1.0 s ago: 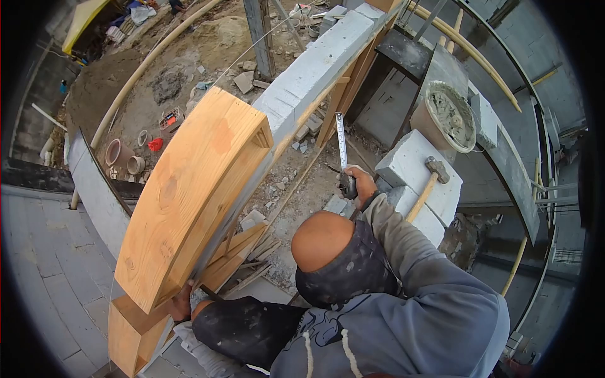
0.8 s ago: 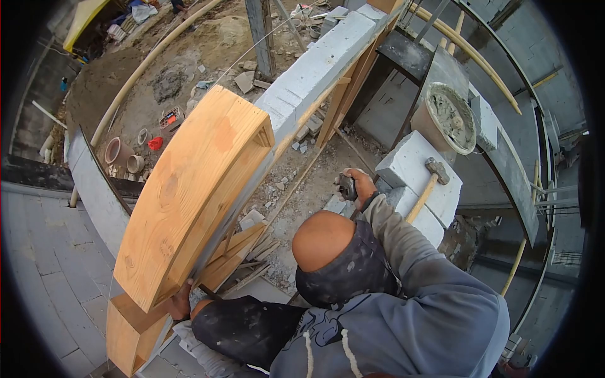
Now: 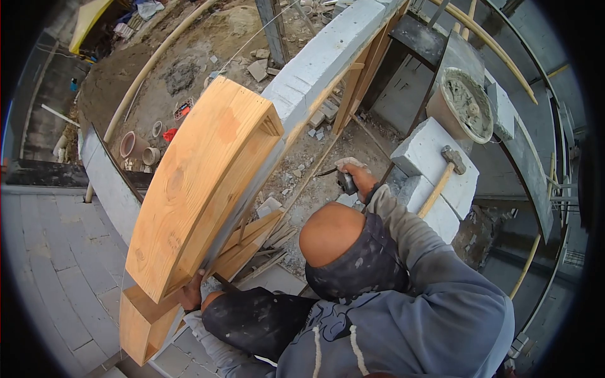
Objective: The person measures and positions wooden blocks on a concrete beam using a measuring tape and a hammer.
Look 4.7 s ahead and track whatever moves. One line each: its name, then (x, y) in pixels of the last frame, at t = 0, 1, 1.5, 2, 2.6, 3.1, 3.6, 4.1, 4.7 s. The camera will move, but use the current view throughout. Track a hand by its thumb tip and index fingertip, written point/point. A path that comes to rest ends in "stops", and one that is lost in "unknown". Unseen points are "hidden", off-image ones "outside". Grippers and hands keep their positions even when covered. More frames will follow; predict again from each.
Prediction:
tape measure: (347, 180) hidden hidden hidden hidden hidden hidden hidden (328, 158)
left hand: (202, 272)/(188, 267) (191, 269)/(183, 268) (189, 269)/(181, 265) (188, 269)/(180, 264) (189, 270)/(181, 264) (187, 270)/(177, 264) (185, 272)/(174, 263) (183, 272)/(174, 264) (187, 309)/(179, 301)
right hand: (342, 166)/(338, 168) (274, 142)/(275, 128) (272, 139)/(282, 136) (274, 139)/(284, 139) (273, 138)/(283, 138) (273, 137)/(281, 140) (276, 135)/(285, 137) (276, 135)/(284, 135) (310, 142)/(312, 131)

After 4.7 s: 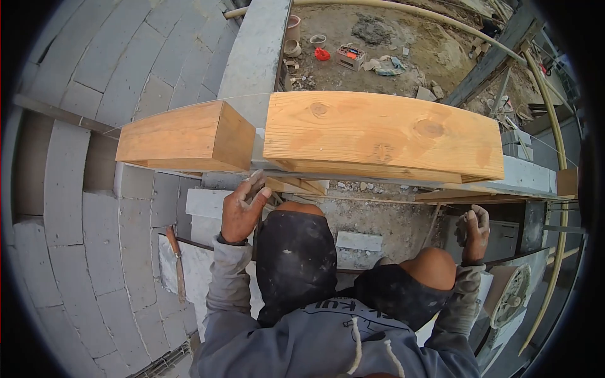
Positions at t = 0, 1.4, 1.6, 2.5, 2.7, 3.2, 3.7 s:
tape measure: (462, 230) (399, 256) (378, 240) (342, 208) (331, 205) (359, 210) (419, 227)
left hand: (269, 190)/(260, 174) (405, 274)/(405, 238) (386, 258)/(381, 230) (342, 212)/(340, 206) (341, 209)/(334, 199) (353, 210)/(346, 202) (408, 220)/(400, 213)
right hand: (470, 211)/(472, 205) (413, 260)/(423, 249) (473, 244)/(480, 234) (516, 224)/(505, 218) (502, 218)/(492, 221) (522, 214)/(517, 215) (512, 232)/(506, 234)

